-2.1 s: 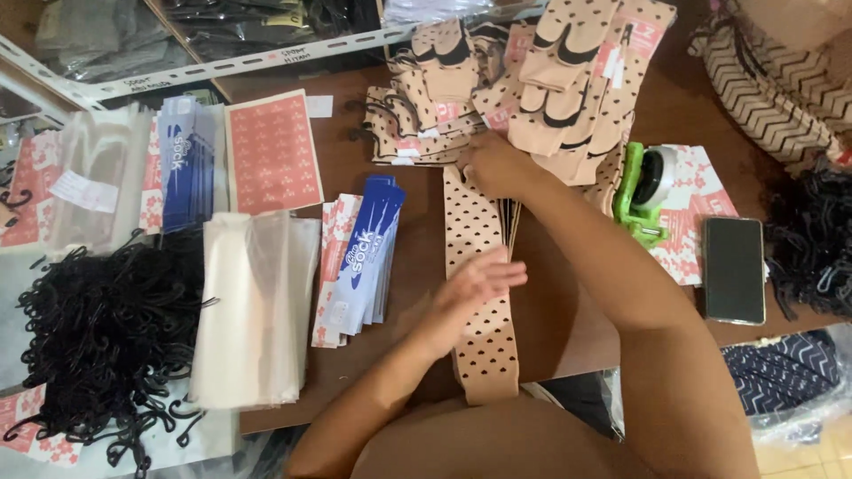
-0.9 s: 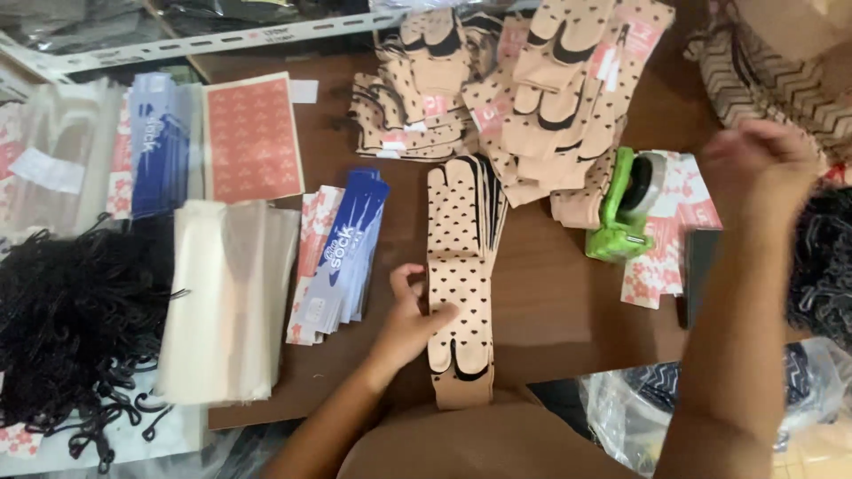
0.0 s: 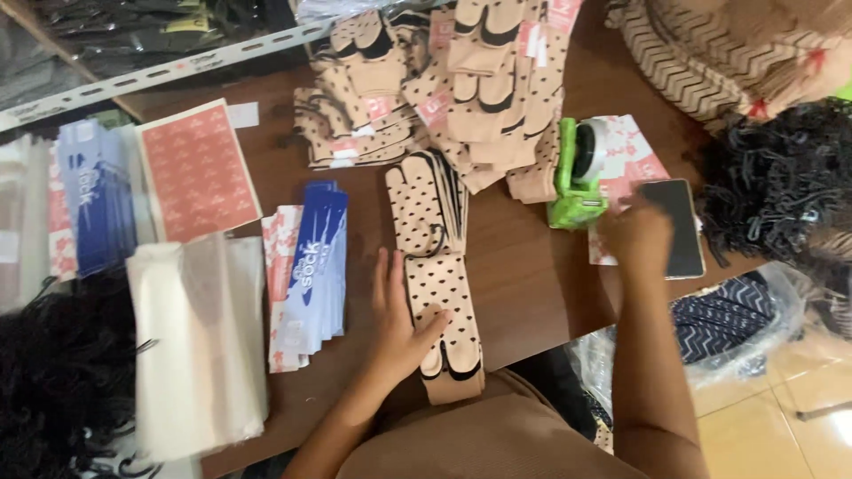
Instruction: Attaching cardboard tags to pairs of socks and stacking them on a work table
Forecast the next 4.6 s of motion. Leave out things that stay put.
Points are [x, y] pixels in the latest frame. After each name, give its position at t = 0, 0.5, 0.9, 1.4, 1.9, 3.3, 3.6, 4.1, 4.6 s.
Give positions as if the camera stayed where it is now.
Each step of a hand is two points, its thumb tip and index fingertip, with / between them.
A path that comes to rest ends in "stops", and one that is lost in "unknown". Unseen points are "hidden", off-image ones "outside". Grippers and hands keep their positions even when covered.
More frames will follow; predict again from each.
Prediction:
beige heart-print sock pair: [443, 317] [447, 318] [454, 315] [451, 316] [417, 223] [423, 243] [421, 246] [440, 232] [471, 60]
beige heart-print sock pair: [414, 206] [414, 206] [414, 206] [414, 206] [414, 206] [414, 206] [414, 206] [414, 206] [425, 248]
pink floral cardboard tag: hidden [629, 155] [451, 282] [448, 288] hidden [445, 271] [442, 271] [451, 143] outside
black plastic hook: [431, 242] [431, 242] [431, 242] [438, 240] hidden [470, 305] [465, 300] [438, 274] hidden
left hand: [446, 314]/[398, 250] [433, 297]/[394, 244] [422, 276]/[414, 245] [428, 288]/[406, 261] [419, 286]/[423, 267] [429, 280]/[432, 258] [428, 279]/[430, 261] [406, 266]/[405, 232] [476, 320]/[459, 269]
right hand: [624, 200]/[635, 201] [610, 205]/[607, 208] [471, 273]/[455, 250] [466, 283]/[465, 263] [467, 262]/[462, 247] [590, 214]/[599, 218] [469, 250]/[453, 240] [436, 233]/[442, 202] [407, 168]/[392, 154]

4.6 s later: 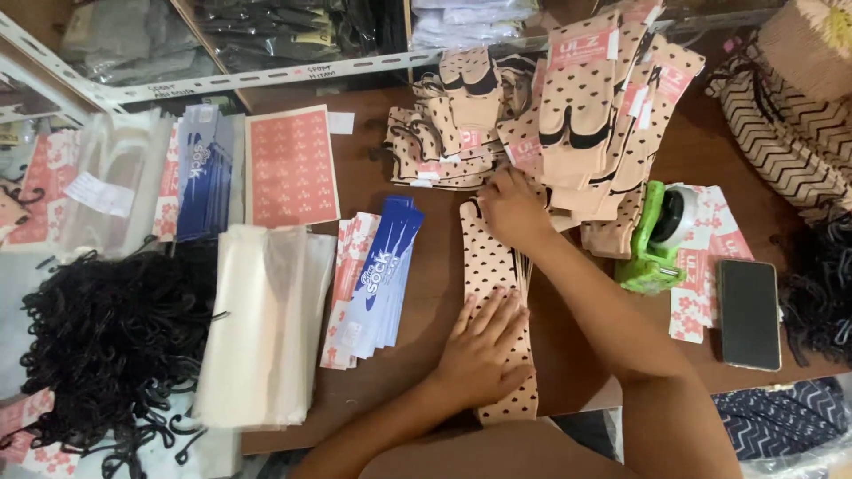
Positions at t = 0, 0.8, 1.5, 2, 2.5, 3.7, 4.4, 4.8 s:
beige heart-print sock pair: [495, 286] [502, 337] [498, 345] [511, 349] [515, 355] [511, 356] [513, 341] [511, 339]
pink floral cardboard tag: hidden hidden hidden hidden hidden hidden [710, 251] [506, 308]
black plastic hook: hidden hidden hidden [515, 251] [467, 285] [517, 270] stops
left hand: [535, 369]/[526, 313] [486, 300]/[506, 300] [500, 331]/[490, 311] [505, 349]/[477, 306] [508, 355]/[513, 318] [503, 362]/[486, 303] [484, 306]/[452, 261] [483, 306]/[470, 281]
right hand: [487, 203]/[476, 188] [561, 402]/[544, 394] [764, 236]/[796, 232] [524, 253]/[517, 250] [476, 281]/[478, 263] [634, 270]/[630, 250] [698, 288]/[697, 283] [524, 307]/[519, 278]

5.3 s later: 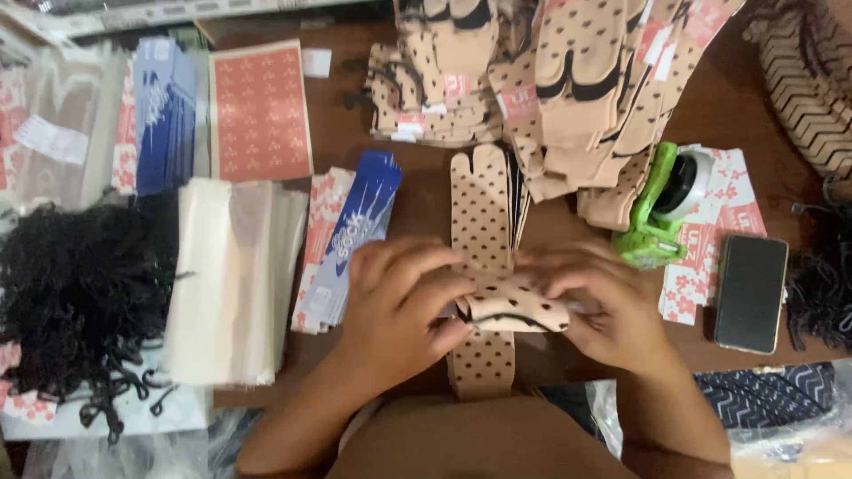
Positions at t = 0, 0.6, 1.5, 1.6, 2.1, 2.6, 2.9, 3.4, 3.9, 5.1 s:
beige heart-print sock pair: [513, 301] [475, 227] [472, 231] [471, 230] [460, 227] [446, 228] [463, 256] [488, 31] [450, 150] [450, 150]
beige heart-print sock pair: [481, 239] [481, 239] [481, 239] [481, 239] [481, 239] [481, 239] [481, 239] [469, 257] [476, 259] [476, 307]
pink floral cardboard tag: [482, 269] [478, 250] [483, 249] [480, 250] [445, 262] [439, 255] [456, 158] outside [426, 142] [426, 142]
black plastic hook: [500, 271] [507, 300] [504, 302] [504, 302] [501, 301] [521, 277] [535, 260] hidden hidden hidden
left hand: [479, 304]/[466, 276] [450, 277]/[474, 266] [469, 264]/[475, 244] [468, 264]/[473, 241] [472, 266]/[476, 250] [464, 283]/[485, 238] [454, 265]/[460, 242] [515, 351]/[512, 290] [518, 351]/[516, 289] [456, 299]/[468, 277]
right hand: [525, 313]/[536, 294] [491, 270]/[486, 254] [677, 239]/[667, 238] [667, 248]/[666, 252] [500, 262]/[483, 245] [539, 266]/[544, 245] [487, 242]/[478, 203] [506, 142]/[500, 133] [510, 165]/[501, 158] outside

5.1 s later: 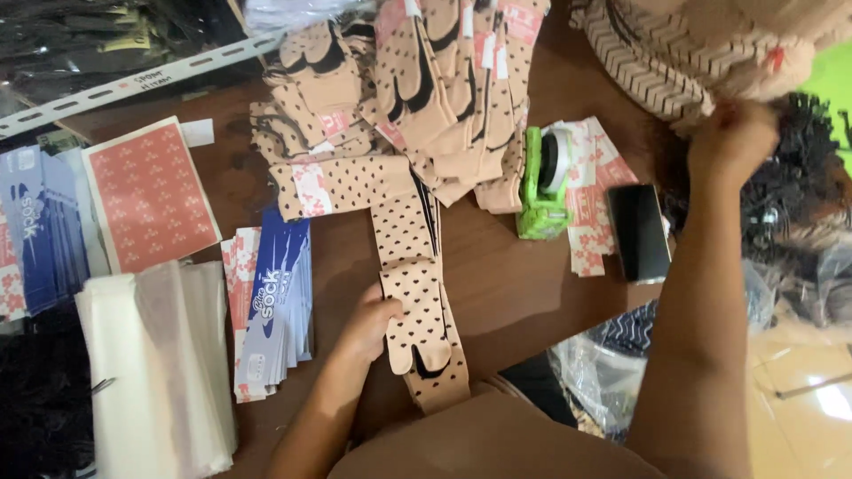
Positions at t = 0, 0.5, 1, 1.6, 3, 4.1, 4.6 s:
left hand: [400, 316]/[407, 292] [402, 314]/[408, 285] [414, 321]/[390, 287] [417, 325]/[430, 302] [416, 329]/[405, 280] [413, 352]/[420, 306] [459, 323]/[434, 267]
right hand: [722, 115]/[719, 106] [715, 118]/[711, 107] [710, 121]/[718, 117] [663, 110]/[665, 98] [446, 175]/[454, 163] [456, 242]/[444, 244] [575, 236]/[600, 229]

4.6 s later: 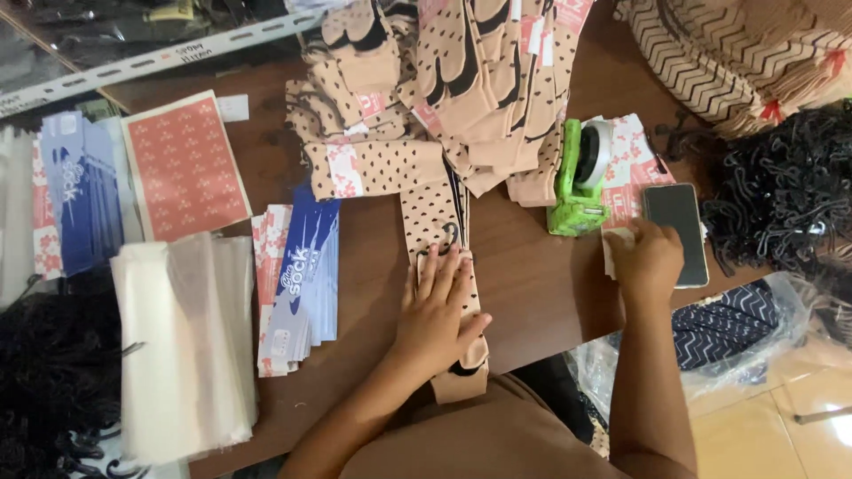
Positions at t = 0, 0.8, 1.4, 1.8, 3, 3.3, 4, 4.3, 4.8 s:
beige heart-print sock pair: [450, 311] [445, 316] [437, 315] [443, 322] [419, 237] [419, 242] [411, 247] [409, 245] [433, 240]
pink floral cardboard tag: hidden [624, 218] [429, 287] [440, 298] [440, 263] [440, 268] [429, 275] [425, 271] [396, 146]
black plastic hook: [450, 236] [450, 236] [450, 236] [453, 241] [466, 290] [470, 303] [466, 305] [468, 305] hidden
left hand: [487, 314]/[466, 256] [425, 271]/[412, 245] [406, 273]/[398, 245] [428, 294]/[408, 270] [429, 276]/[431, 256] [427, 275]/[431, 255] [426, 274]/[428, 260] [414, 276]/[424, 257] [420, 303]/[399, 266]
right hand: [608, 238]/[635, 233] [634, 234]/[640, 213] [456, 277]/[445, 249] [471, 290]/[468, 265] [473, 271]/[488, 238] [598, 205]/[601, 207] [451, 262]/[436, 233] [493, 258]/[502, 233] [433, 273]/[420, 212]

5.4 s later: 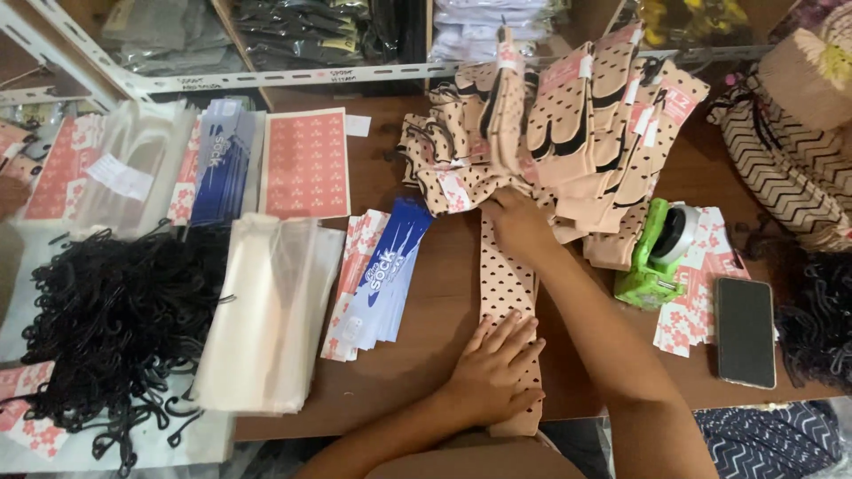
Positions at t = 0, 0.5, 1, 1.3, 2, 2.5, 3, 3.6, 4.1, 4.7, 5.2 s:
beige heart-print sock pair: [506, 106] [498, 123] stops
beige heart-print sock pair: [509, 299] [506, 306] [519, 316] [521, 310] [511, 315] [514, 309] [519, 327] [511, 338] [524, 349] stops
pink floral cardboard tag: [507, 56] [507, 75] [507, 75] [507, 75] [507, 75] [507, 75] [507, 75] [507, 75] hidden hidden hidden
black plastic hook: hidden hidden hidden hidden hidden hidden hidden hidden [472, 285] [523, 288] [522, 290]
left hand: [545, 394]/[543, 343] [539, 405]/[538, 351] [485, 270]/[529, 301] [484, 265]/[525, 295] [483, 273]/[520, 291] [528, 326]/[543, 313] [489, 279]/[526, 301] [507, 328]/[503, 305] [522, 354]/[530, 316] [518, 362]/[526, 316] [514, 359]/[522, 305]
right hand: [505, 232]/[475, 213] [527, 224]/[510, 219] [571, 276]/[566, 281] [552, 279]/[551, 264] [540, 227]/[543, 222] [528, 218]/[541, 219] [553, 337]/[548, 331] [739, 258]/[739, 255] [499, 284]/[485, 280] [596, 264]/[582, 252] [526, 283]/[519, 289]

